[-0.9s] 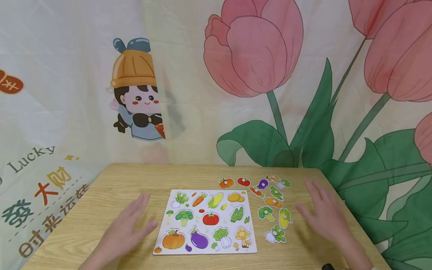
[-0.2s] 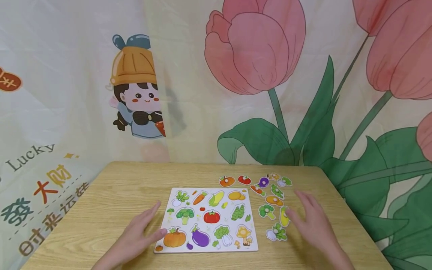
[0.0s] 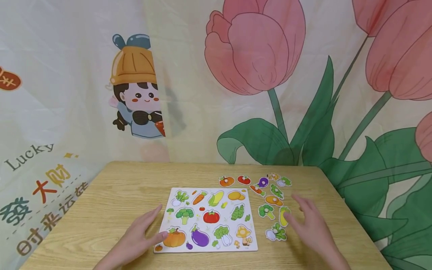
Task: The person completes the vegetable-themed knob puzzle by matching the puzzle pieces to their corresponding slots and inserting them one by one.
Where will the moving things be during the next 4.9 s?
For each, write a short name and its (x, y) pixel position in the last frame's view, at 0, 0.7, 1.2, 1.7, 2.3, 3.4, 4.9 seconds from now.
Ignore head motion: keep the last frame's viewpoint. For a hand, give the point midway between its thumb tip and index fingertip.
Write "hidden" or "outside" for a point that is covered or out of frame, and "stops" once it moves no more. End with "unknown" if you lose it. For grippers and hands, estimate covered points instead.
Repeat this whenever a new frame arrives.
white radish puzzle piece: (276, 233) (276, 233) (276, 233) (275, 233) (274, 233) (274, 233) (201, 200)
left hand: (156, 215) (158, 225) (157, 231) (157, 231) unknown
right hand: (275, 200) (270, 210) (264, 220) (262, 225) (262, 229) (262, 229) (191, 197)

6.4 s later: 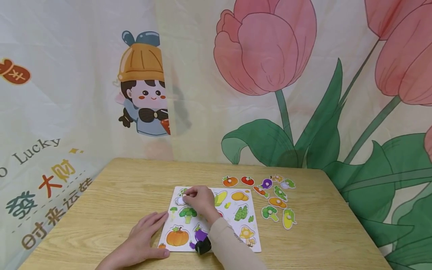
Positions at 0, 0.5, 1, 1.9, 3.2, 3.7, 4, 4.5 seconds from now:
right hand: (174, 194) (174, 194) (172, 194) (171, 194) (177, 187) (205, 181) (227, 180) (248, 181)

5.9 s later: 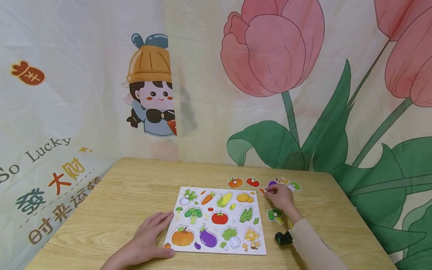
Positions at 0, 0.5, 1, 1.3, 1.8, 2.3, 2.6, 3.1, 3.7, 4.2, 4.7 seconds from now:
orange carrot puzzle piece: (265, 192) (258, 190) (238, 192) (228, 194) (213, 197) (208, 198) stops
right hand: (253, 190) (247, 188) (227, 190) (217, 191) (203, 194) (198, 195) stops

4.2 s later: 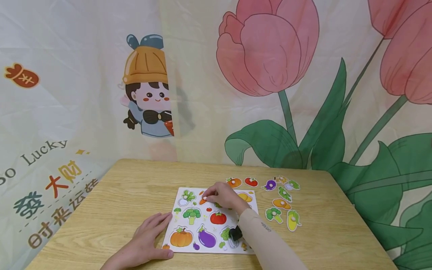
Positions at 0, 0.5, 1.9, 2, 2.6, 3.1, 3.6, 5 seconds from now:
yellow corn puzzle piece: (293, 220) (293, 220) (293, 220) (293, 220) (293, 220) (294, 221) (293, 221) (275, 214)
right hand: (194, 196) (194, 197) (249, 194) (255, 197) (279, 209) (280, 216) (278, 218) (263, 212)

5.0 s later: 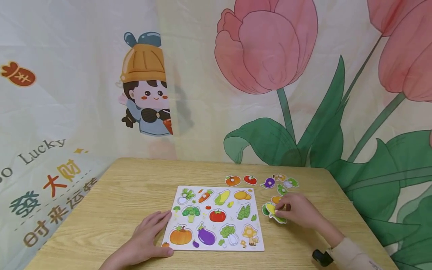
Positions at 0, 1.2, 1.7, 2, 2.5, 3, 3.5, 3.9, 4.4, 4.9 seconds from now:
yellow corn puzzle piece: (274, 211) (234, 199) (229, 199) (225, 198) (224, 198) (223, 199) stops
right hand: (262, 210) (224, 195) (219, 194) (215, 195) (213, 195) (213, 198) (213, 195) stops

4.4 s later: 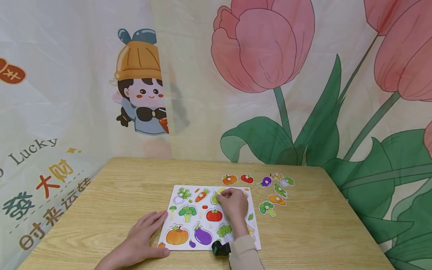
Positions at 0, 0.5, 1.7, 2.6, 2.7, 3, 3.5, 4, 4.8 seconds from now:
right hand: (209, 193) (209, 193) (208, 194) (210, 193) (210, 194) (213, 194) (240, 188) (264, 194) (265, 198)

